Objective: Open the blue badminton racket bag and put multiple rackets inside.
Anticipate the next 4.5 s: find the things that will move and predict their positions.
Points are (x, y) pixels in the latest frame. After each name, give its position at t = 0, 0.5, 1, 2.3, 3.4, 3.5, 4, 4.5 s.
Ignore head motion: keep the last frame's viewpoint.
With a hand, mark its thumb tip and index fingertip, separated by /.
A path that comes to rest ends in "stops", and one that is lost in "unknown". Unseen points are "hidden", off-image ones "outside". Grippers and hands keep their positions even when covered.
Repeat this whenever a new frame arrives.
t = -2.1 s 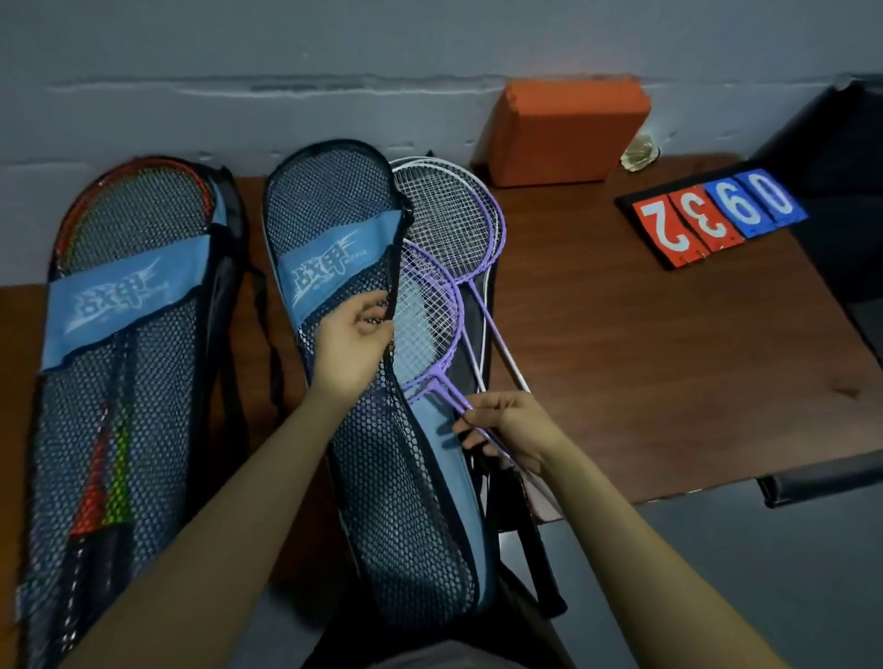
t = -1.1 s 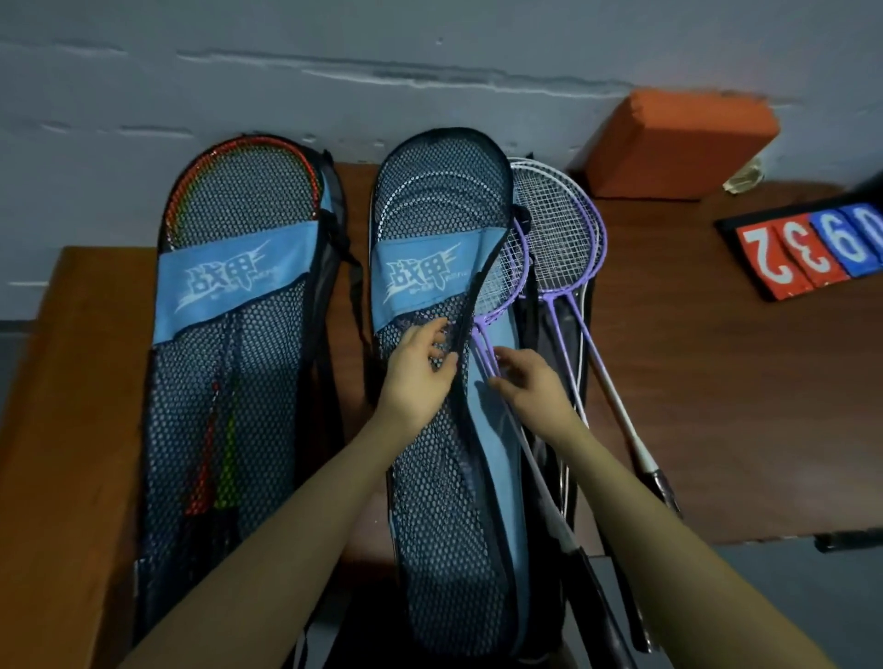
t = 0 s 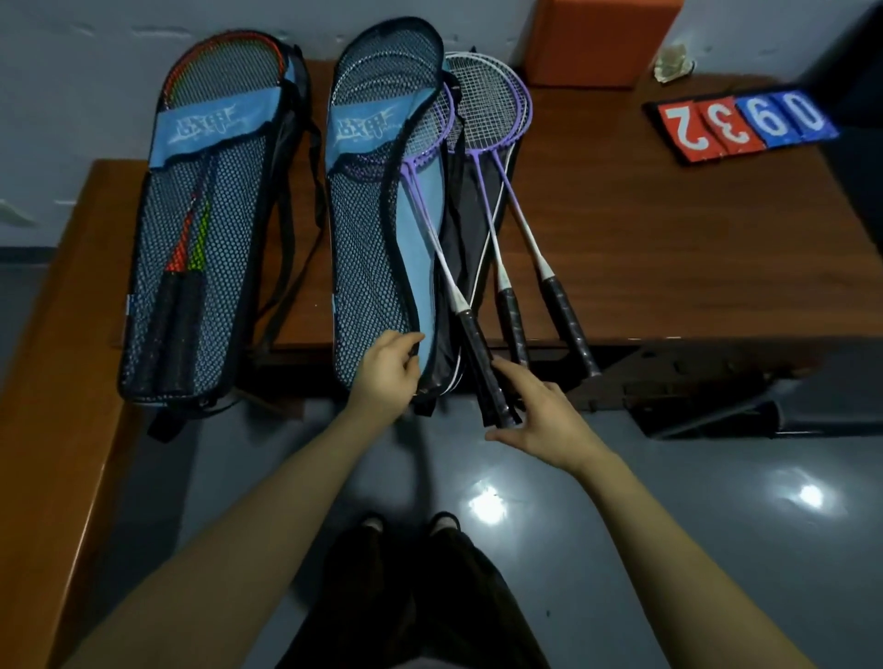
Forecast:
blue mesh racket bag: (386, 207) (376, 217) (371, 223) (326, 208) (376, 226) (388, 225) (424, 229) (415, 216)
pair of purple badminton rackets: (424, 214) (413, 217) (388, 209) (346, 177) (382, 200) (395, 203) (426, 214) (414, 202)
left hand: (409, 355)/(416, 331) (406, 379)/(416, 357) (407, 356)/(411, 329) (355, 290)/(350, 265) (416, 324)/(411, 285) (425, 320)/(427, 284) (477, 322)/(479, 289) (422, 166)/(418, 147)
right hand: (483, 437)/(492, 355) (461, 436)/(473, 373) (412, 382)/(433, 335) (371, 334)/(403, 293) (444, 347)/(449, 316) (464, 350)/(467, 321) (516, 335)/(519, 323) (454, 184)/(462, 179)

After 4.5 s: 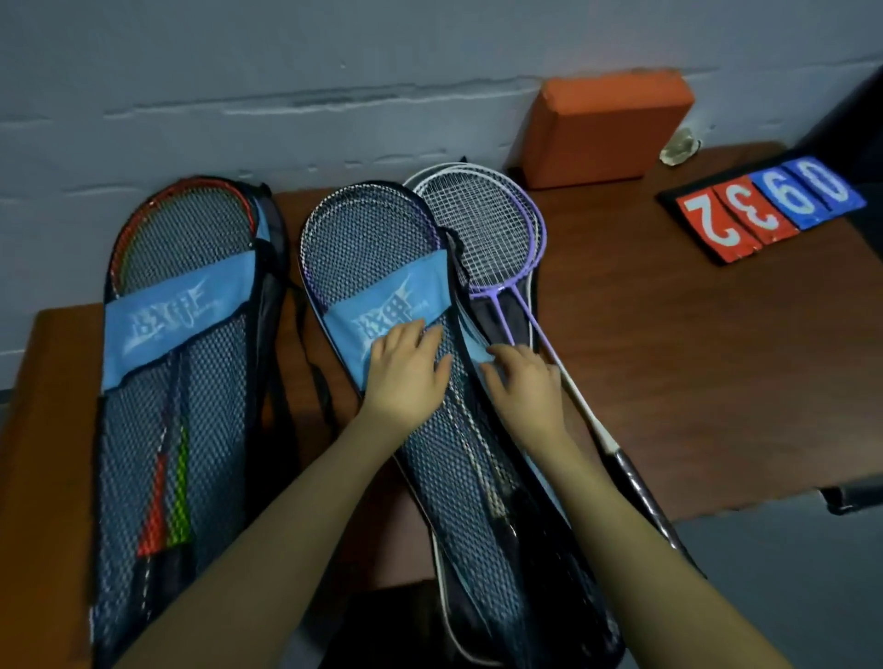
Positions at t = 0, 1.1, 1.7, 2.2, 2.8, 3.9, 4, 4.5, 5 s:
blue mesh racket bag: (444, 407) (435, 399) (444, 423) (441, 434) (449, 435) (438, 427) (440, 428) (459, 431) (478, 430)
pair of purple badminton rackets: (441, 393) (436, 396) (440, 420) (443, 426) (453, 435) (444, 426) (444, 427) (465, 430) (475, 430)
left hand: (446, 351)/(435, 320) (421, 296)/(421, 280) (395, 323)/(389, 291) (395, 326)/(392, 294) (418, 344)/(405, 294) (411, 343)/(397, 286) (413, 340)/(398, 285) (437, 310)/(428, 268) (465, 333)/(483, 305)
right hand: (485, 361)/(490, 346) (439, 337)/(438, 337) (471, 355)/(460, 342) (435, 338)/(431, 309) (429, 282)/(439, 247) (427, 278)/(437, 273) (435, 277)/(439, 274) (476, 352)/(471, 348) (506, 375)/(500, 369)

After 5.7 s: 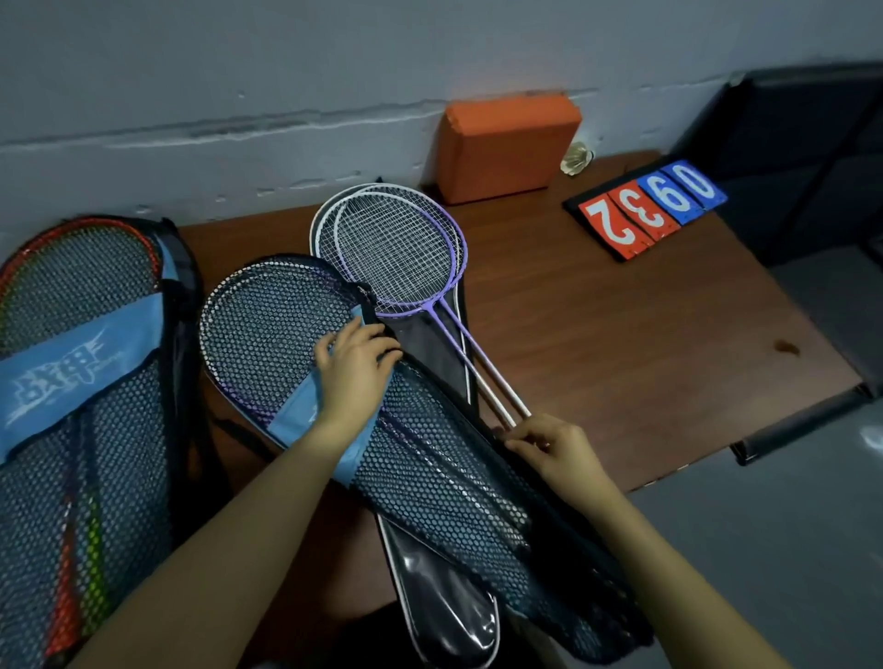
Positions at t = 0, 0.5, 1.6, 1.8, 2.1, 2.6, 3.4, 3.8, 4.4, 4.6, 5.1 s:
blue mesh racket bag: (414, 441) (418, 455) (437, 459) (443, 447) (439, 441) (429, 444) (430, 468) (429, 493) (250, 502) (121, 538) (65, 545)
pair of purple badminton rackets: (410, 441) (418, 453) (441, 451) (438, 434) (439, 427) (435, 429) (419, 456) (419, 479) (207, 474) (55, 515) (10, 524)
left hand: (395, 349)/(396, 345) (471, 420)/(468, 420) (560, 476)/(559, 471) (562, 453)/(558, 450) (565, 462)/(547, 430) (510, 527)/(457, 503) (467, 540)/(421, 520) (460, 577)/(427, 548) (189, 664)/(141, 623) outside outside
right hand: (508, 444)/(501, 443) (509, 452)/(503, 451) (647, 542)/(645, 549) (679, 563)/(695, 585) (671, 551)/(670, 545) (584, 485)/(562, 444) (522, 507)/(507, 455) (530, 534)/(515, 488) (324, 586)/(307, 535) (143, 615)/(127, 566) (57, 613)/(58, 558)

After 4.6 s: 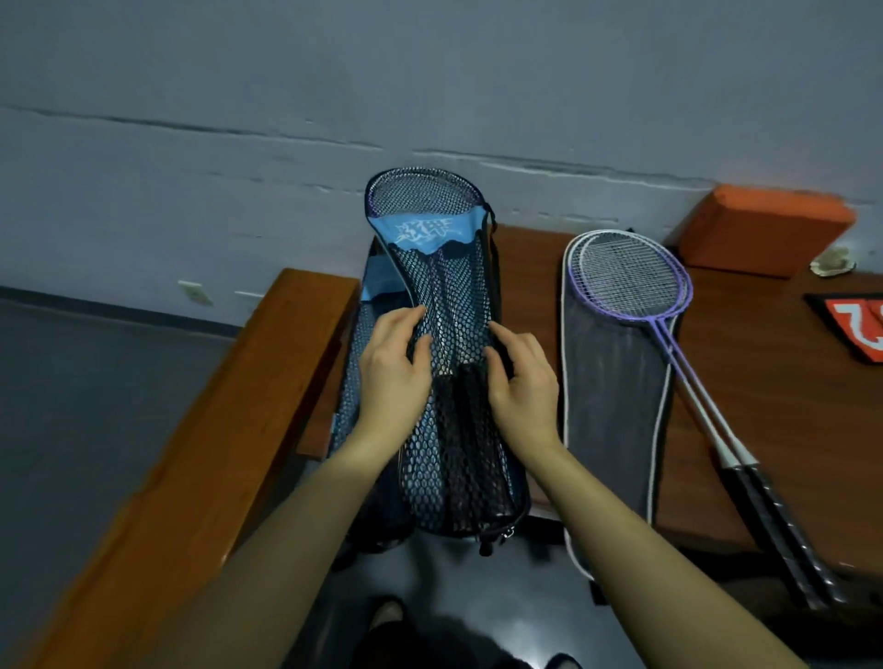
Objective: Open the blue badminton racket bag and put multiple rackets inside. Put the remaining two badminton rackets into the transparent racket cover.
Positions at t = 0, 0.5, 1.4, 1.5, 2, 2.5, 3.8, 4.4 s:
blue mesh racket bag: (448, 338) (394, 343) (398, 349) (399, 349) (401, 347) (403, 339) stops
pair of purple badminton rackets: (444, 301) (392, 314) (398, 327) stops
pair of purple badminton rackets: (680, 361) (680, 361) (680, 361) (680, 361) (680, 361) (680, 361) (694, 357) (733, 364)
left hand: (425, 332)/(421, 303) (356, 337)/(358, 311) (358, 363)/(345, 336) (369, 368)/(360, 336) (382, 376)/(373, 347) (550, 357)/(548, 340) (673, 401)/(651, 382) (665, 390)/(656, 378)
right hand: (490, 348)/(492, 322) (417, 352)/(423, 330) (428, 356)/(434, 338) (428, 366)/(436, 346) (415, 372)/(431, 347) (611, 367)/(612, 355) (698, 386)/(700, 374) (734, 399)/(730, 384)

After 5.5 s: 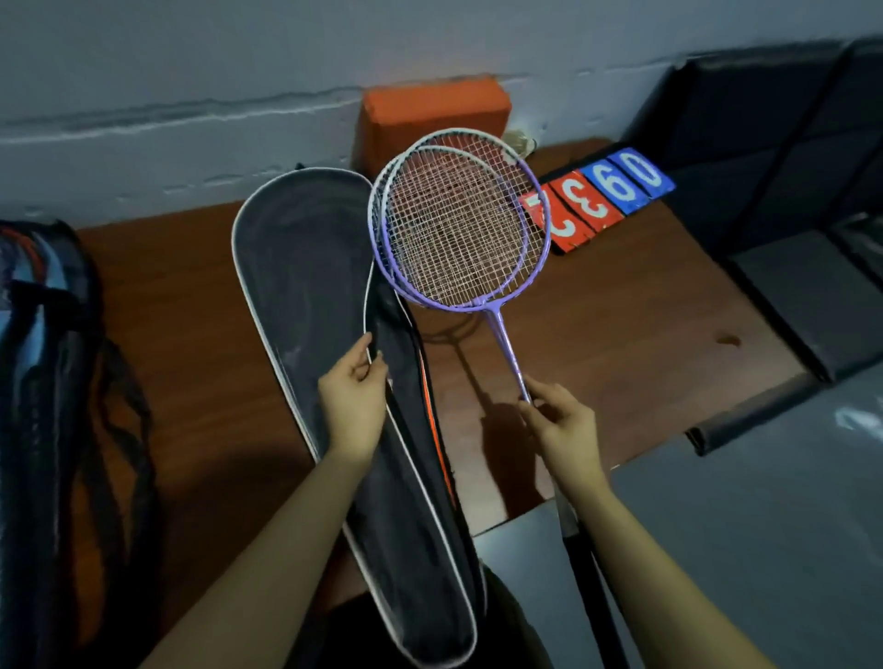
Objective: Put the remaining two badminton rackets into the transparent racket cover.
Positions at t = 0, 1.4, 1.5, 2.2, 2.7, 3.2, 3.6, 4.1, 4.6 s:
pair of purple badminton rackets: (510, 356) (469, 395) (445, 374) (350, 353) (373, 373) (392, 394) (376, 422) (350, 451) (340, 466)
transparent racket cover: (356, 400) (429, 425) (413, 406) (327, 415) (339, 430) (353, 441) (348, 449) (347, 460) (342, 478)
left hand: (380, 357)/(366, 331) (430, 397)/(420, 360) (412, 393)/(402, 355) (339, 383)/(330, 349) (443, 487)/(416, 450) (474, 599)/(431, 557) (458, 606)/(445, 562) (452, 606)/(435, 562) (446, 595)/(431, 561)
right hand: (521, 404)/(517, 374) (497, 436)/(481, 404) (467, 413)/(456, 381) (379, 384)/(374, 363) (495, 483)/(479, 451) (539, 562)/(507, 497) (505, 605)/(492, 544) (482, 652)/(471, 580) (480, 638)/(476, 594)

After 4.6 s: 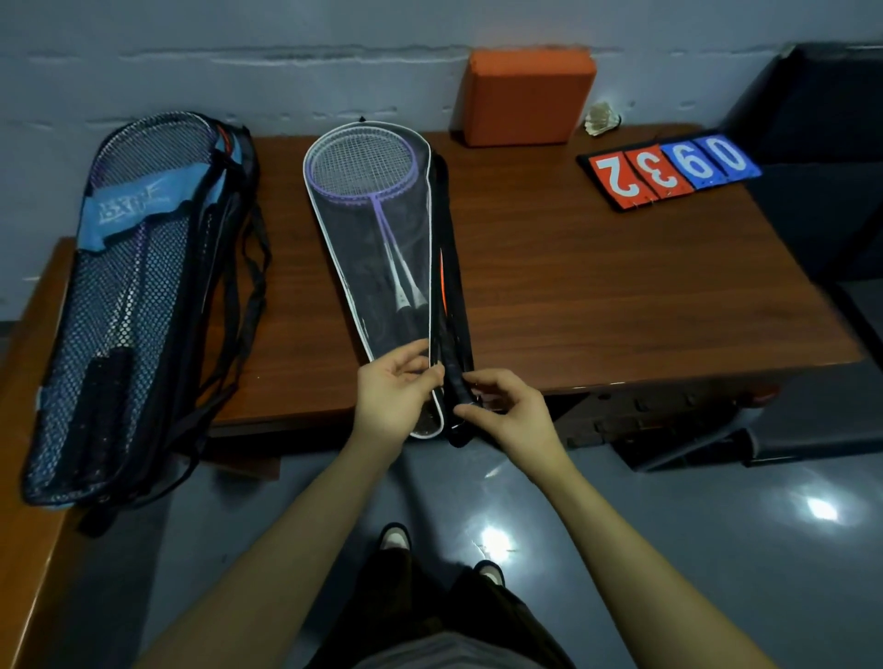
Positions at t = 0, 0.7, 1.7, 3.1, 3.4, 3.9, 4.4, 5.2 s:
pair of purple badminton rackets: (388, 239) (388, 235) (463, 259) (438, 264) (452, 275) (450, 273) (447, 257) (434, 248)
transparent racket cover: (388, 276) (397, 277) (469, 278) (442, 254) (452, 267) (453, 272) (449, 251) (434, 243)
left hand: (440, 368)/(434, 340) (441, 357)/(432, 329) (512, 348)/(503, 318) (447, 163)/(424, 156) (428, 185)/(423, 157) (424, 180)/(405, 155) (417, 169)/(401, 129) (386, 128)/(390, 85)
right hand: (457, 408)/(462, 379) (456, 405)/(460, 371) (567, 367)/(569, 345) (455, 199)/(450, 186) (460, 213)/(456, 199) (459, 206)/(453, 203) (437, 150)/(437, 128) (418, 125)/(411, 124)

